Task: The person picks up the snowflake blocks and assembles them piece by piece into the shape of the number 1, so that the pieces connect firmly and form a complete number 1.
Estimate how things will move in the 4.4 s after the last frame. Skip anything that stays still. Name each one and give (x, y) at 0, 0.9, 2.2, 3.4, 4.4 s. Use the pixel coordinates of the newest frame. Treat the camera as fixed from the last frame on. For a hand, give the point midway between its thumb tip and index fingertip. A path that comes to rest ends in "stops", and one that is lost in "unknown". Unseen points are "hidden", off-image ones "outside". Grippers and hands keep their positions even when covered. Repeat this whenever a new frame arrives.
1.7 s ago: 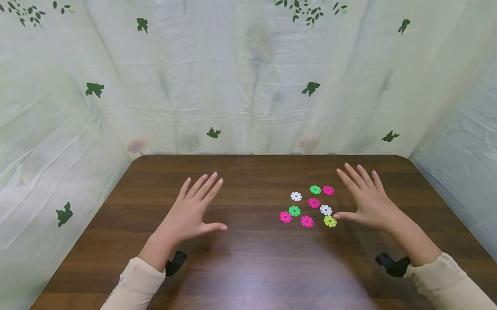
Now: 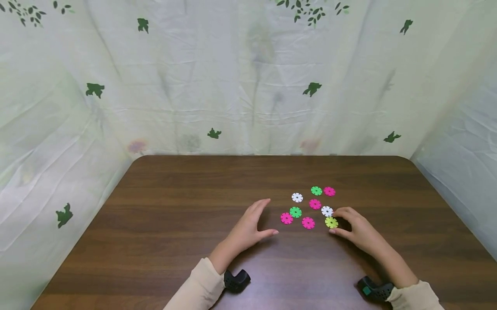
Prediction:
pink snowflake block: (287, 219) (287, 218) (276, 196) (276, 204) (273, 206)
yellow snowflake block: (332, 222) (332, 222) (313, 191) (288, 200) (285, 202)
left hand: (267, 215) (281, 218) (269, 196) (271, 207) (270, 205)
right hand: (323, 223) (324, 222) (309, 192) (284, 202) (280, 203)

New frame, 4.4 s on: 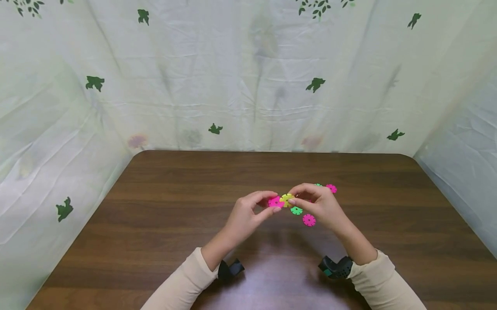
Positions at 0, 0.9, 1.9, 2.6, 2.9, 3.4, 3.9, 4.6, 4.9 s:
pink snowflake block: (275, 203) (267, 210) (260, 208) (260, 207) (261, 208) (261, 210) (262, 211) (264, 212) (261, 208)
yellow snowflake block: (287, 200) (278, 207) (272, 205) stops
pink snowflake block: (309, 220) (309, 220) (309, 220) (310, 207) (305, 202) (292, 205) (288, 205) (286, 208) (283, 205)
right hand: (282, 200) (281, 203) (301, 219) (300, 207) (296, 203) (285, 205) (280, 209) (279, 212) (278, 207)

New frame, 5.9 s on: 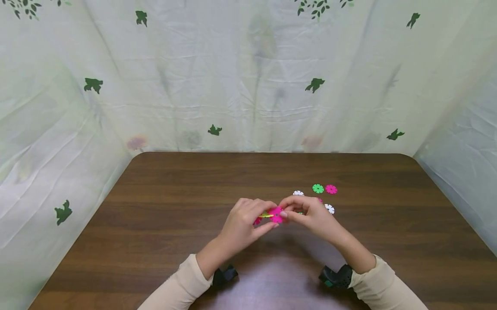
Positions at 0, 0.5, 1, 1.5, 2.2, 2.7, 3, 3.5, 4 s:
white snowflake block: (329, 208) (329, 208) (329, 208) (329, 208) (329, 212) (328, 204) (322, 200) (303, 199) (288, 205)
right hand: (273, 213) (295, 198) (316, 201) (319, 207) (319, 211) (321, 204) (314, 198) (297, 200) (283, 206)

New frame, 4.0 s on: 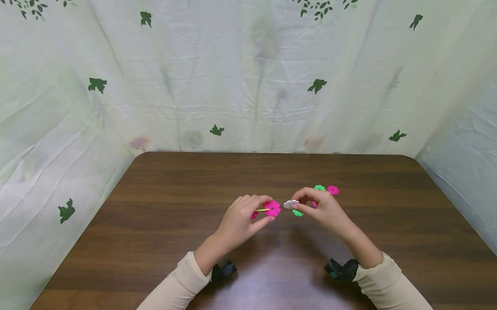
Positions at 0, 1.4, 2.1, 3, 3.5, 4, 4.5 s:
yellow snowflake block: (263, 210) (262, 209) (260, 218) (249, 212) stops
pink snowflake block: (273, 208) (273, 209) (267, 214) (256, 206) stops
white snowflake block: (291, 204) (283, 205) (278, 212) (267, 203) stops
right hand: (285, 206) (279, 208) (275, 211) (287, 206) (291, 207) (292, 211) (293, 203)

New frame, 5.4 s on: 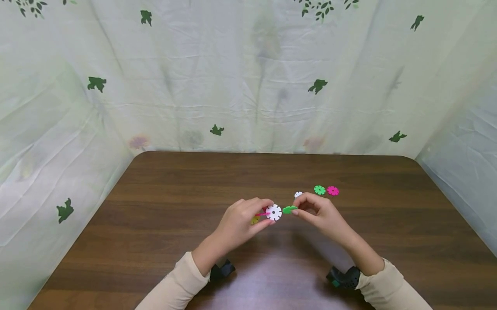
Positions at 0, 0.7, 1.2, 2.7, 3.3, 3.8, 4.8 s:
green snowflake block: (290, 209) (287, 213) (286, 214) (280, 216) stops
right hand: (286, 212) (285, 217) (283, 217) (292, 199) (309, 193) (310, 201) (304, 200)

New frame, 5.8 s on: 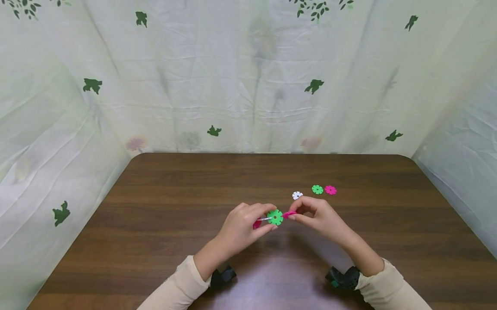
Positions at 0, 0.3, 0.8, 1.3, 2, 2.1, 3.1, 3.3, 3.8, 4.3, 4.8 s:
green snowflake block: (276, 217) (276, 217) (275, 219) (274, 218) (272, 220) (272, 221) (265, 218) stops
pink snowflake block: (289, 214) (288, 214) (287, 216) (286, 215) (283, 218) (282, 219) (275, 217) stops
right hand: (283, 217) (282, 218) (282, 220) (280, 218) (280, 219) (279, 218) (288, 198) (298, 188) (315, 183) (321, 189) (321, 195)

